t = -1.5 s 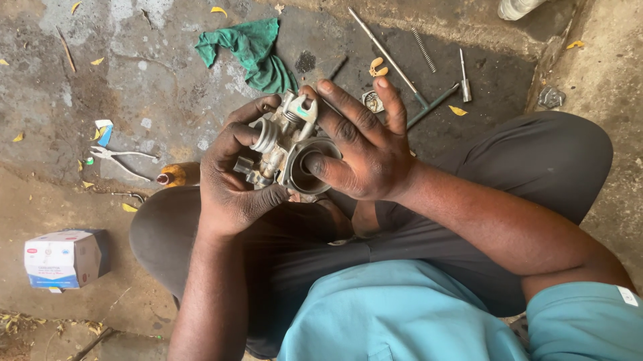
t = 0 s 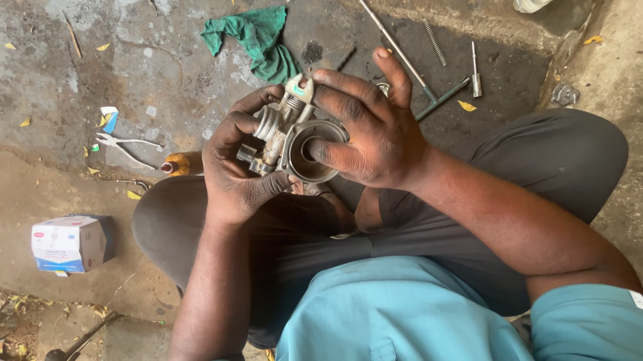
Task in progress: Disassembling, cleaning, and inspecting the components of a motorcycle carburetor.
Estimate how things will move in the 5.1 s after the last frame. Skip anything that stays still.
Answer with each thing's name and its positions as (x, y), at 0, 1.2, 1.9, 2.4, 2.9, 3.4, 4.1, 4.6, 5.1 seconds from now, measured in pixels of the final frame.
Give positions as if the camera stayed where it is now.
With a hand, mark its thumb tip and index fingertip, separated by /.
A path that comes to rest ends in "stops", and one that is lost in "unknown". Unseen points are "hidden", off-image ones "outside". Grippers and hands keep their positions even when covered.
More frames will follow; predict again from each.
metal carburetor body: (294, 138) (293, 142) (293, 143) (293, 154) (276, 154) (299, 159) (296, 152) (295, 154) (300, 165)
left hand: (295, 180)/(272, 140) (300, 181)/(271, 143) (296, 183)/(267, 143) (287, 189)/(269, 139) (279, 198)/(253, 144) (290, 208)/(255, 158) (296, 196)/(264, 152) (287, 197)/(254, 149) (287, 219)/(255, 169)
right hand: (313, 149)/(315, 150) (316, 151)/(327, 145) (318, 146)/(317, 153) (342, 181)/(311, 159) (362, 135)/(366, 129) (310, 191)/(308, 149) (305, 184)/(308, 161) (312, 190)/(315, 156) (321, 189)/(323, 162)

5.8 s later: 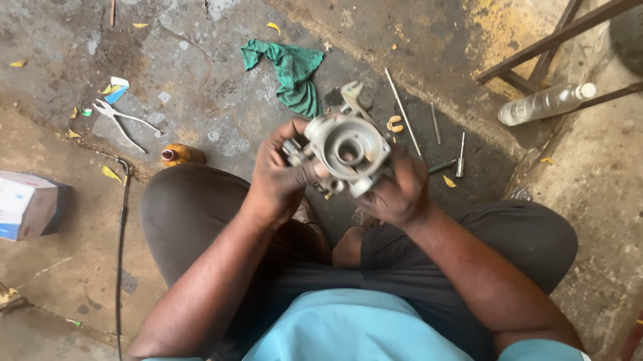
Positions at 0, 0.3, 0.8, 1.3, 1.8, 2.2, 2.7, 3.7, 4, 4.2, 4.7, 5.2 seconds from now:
metal carburetor body: (342, 148) (335, 143) (336, 142) (339, 139) (341, 138) (341, 140) (340, 141) (336, 152) (331, 146) (314, 129) (307, 128) (322, 122)
throttle slide with black diaphragm and needle: hidden hidden hidden hidden hidden hidden hidden hidden hidden (306, 193) (320, 185) (384, 119)
left hand: (328, 173)/(323, 141) (296, 130)/(326, 117) (300, 129)/(329, 124) (304, 126)/(331, 128) (307, 124)/(331, 130) (303, 125)/(329, 127) (314, 137)/(326, 125) (303, 139)/(326, 123) (298, 130)/(319, 116) (274, 115)/(307, 104) (269, 113)/(291, 105) (288, 100)/(308, 106)
right hand: (336, 182)/(350, 158) (342, 196)/(377, 160) (341, 193)/(369, 165) (328, 190)/(350, 145) (325, 178)/(355, 144) (335, 190)/(360, 149) (345, 167)/(352, 146) (333, 196)/(349, 176) (343, 226)/(379, 180) (367, 118)/(373, 104) (327, 183)/(319, 175) (399, 126)/(393, 111)

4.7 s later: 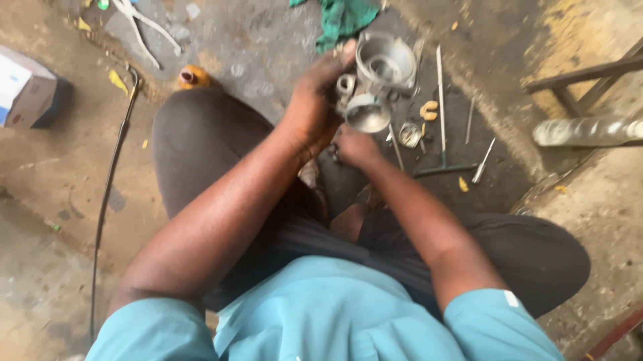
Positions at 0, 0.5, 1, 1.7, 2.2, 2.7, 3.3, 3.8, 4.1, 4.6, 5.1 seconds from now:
metal carburetor body: (374, 82) (394, 79) (411, 106) (410, 117) (410, 117) (410, 118) (413, 111) (415, 103) (414, 98) (422, 102) (430, 104)
throttle slide with black diaphragm and needle: (336, 152) (462, 95) (494, 100) (458, 107) (454, 112) (440, 115) (428, 122) (424, 108) (421, 102) (420, 97) (405, 95)
left hand: (344, 51)/(362, 52) (369, 42)/(384, 58) (399, 65)/(415, 81) (405, 72)/(419, 93) (407, 75)/(417, 95) (409, 76)/(420, 98) (406, 69)/(420, 94) (399, 64)/(419, 86) (395, 59)/(418, 81) (397, 56)/(428, 80) (400, 65)/(432, 87)
right hand: (340, 153)/(335, 142) (455, 111)/(454, 94) (524, 91)/(546, 94) (484, 106)/(504, 109) (482, 112)/(499, 112) (465, 123)/(479, 119) (475, 103)/(468, 91) (445, 129)/(454, 95) (438, 114)/(451, 84) (404, 143)/(458, 72) (413, 154)/(466, 68)

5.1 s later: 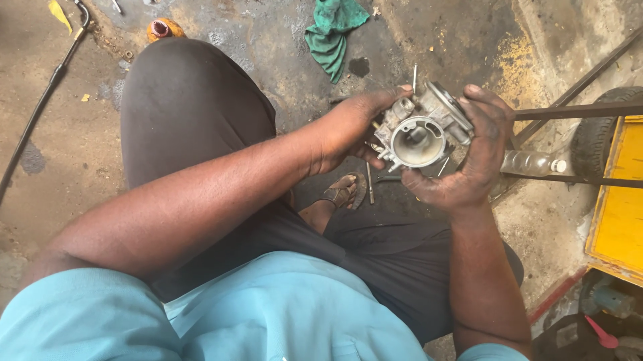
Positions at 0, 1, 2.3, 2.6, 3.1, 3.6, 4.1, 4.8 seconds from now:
metal carburetor body: (422, 128) (412, 138) (406, 157) (405, 158) (405, 158) (408, 147) (431, 123) (318, 235)
throttle slide with black diaphragm and needle: (450, 107) (443, 124) (467, 140) (490, 135) (544, 125) (382, 97) (392, 105) (404, 115)
left hand: (403, 88)/(420, 115) (402, 95)/(410, 119) (409, 118)/(411, 136) (408, 119)/(408, 131) (407, 118)/(408, 133) (404, 107)/(409, 137) (411, 161)/(417, 92) (298, 271)/(310, 188)
right hand: (403, 170)/(463, 103) (397, 188)/(437, 118) (457, 155)/(461, 152) (487, 141)/(484, 127) (559, 126)/(553, 108) (409, 103)/(381, 101) (410, 122)/(394, 104) (417, 118)/(406, 106)

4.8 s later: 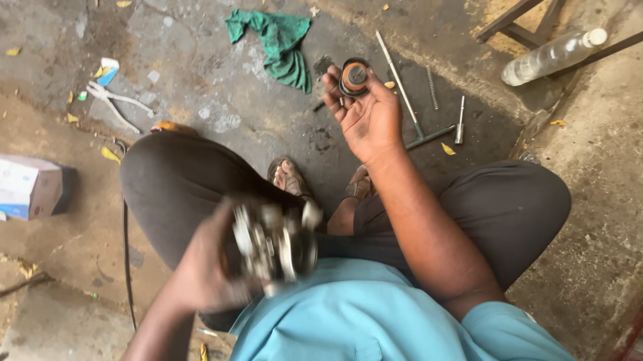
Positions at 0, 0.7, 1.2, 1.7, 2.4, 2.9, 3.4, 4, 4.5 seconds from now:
metal carburetor body: (273, 246) (265, 268) stops
throttle slide with black diaphragm and needle: (355, 78) (337, 80) (353, 71) (356, 72) (353, 75) (352, 74) (350, 74) (373, 57) (366, 63)
small brass needle jet: hidden hidden (334, 101) (331, 102) (337, 114) (336, 110) hidden hidden (314, 102)
left hand: (271, 281)/(260, 206) (280, 168)/(263, 141) (336, 110)/(327, 89) (327, 112)/(327, 98) (335, 120)/(328, 105) (334, 116)/(326, 103) (333, 114)/(326, 105) (311, 101)/(314, 109) (311, 102)/(307, 105)
right hand: (370, 73)/(352, 68) (359, 72)/(325, 71) (378, 66)/(345, 64) (382, 69)/(343, 55) (381, 69)/(344, 53) (377, 70)/(341, 58) (376, 71)/(340, 57) (383, 59)/(373, 49) (377, 66)/(364, 56)

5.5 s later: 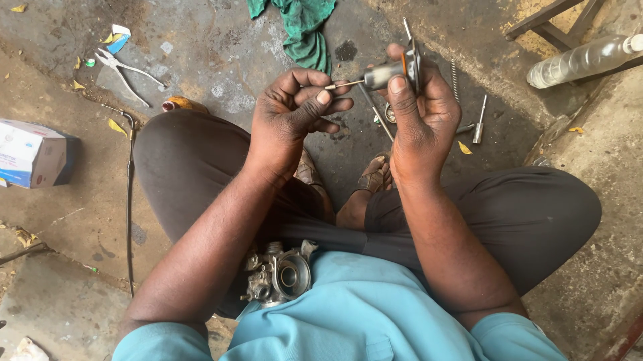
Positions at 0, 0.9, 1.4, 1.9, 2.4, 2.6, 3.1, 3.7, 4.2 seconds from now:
metal carburetor body: (278, 275) (278, 275) (278, 275) (292, 251) (297, 263) (294, 257) (296, 72) (362, 48) (328, 57)
throttle slide with black diaphragm and needle: (394, 72) (374, 79) (373, 82) (401, 40) (395, 47) (408, 43) (471, 8) (453, 43) (443, 63)
small brass needle jet: (331, 87) (328, 101) hidden hidden hidden hidden hidden hidden hidden
left hand: (324, 92)/(325, 83) (342, 104)/(341, 93) (324, 110)/(316, 89) (287, 294)/(269, 226) (301, 287)/(272, 248) (281, 268)/(267, 234) (262, 57)/(290, 43) (341, 25)/(354, 30) (304, 38)/(319, 48)
right hand: (395, 83)/(393, 64) (383, 85)/(373, 78) (392, 77)/(372, 74) (419, 28)/(401, 27) (414, 36)/(393, 36) (425, 31)/(403, 32) outside/(476, 3) outside/(438, 5) (459, 55)/(432, 55)

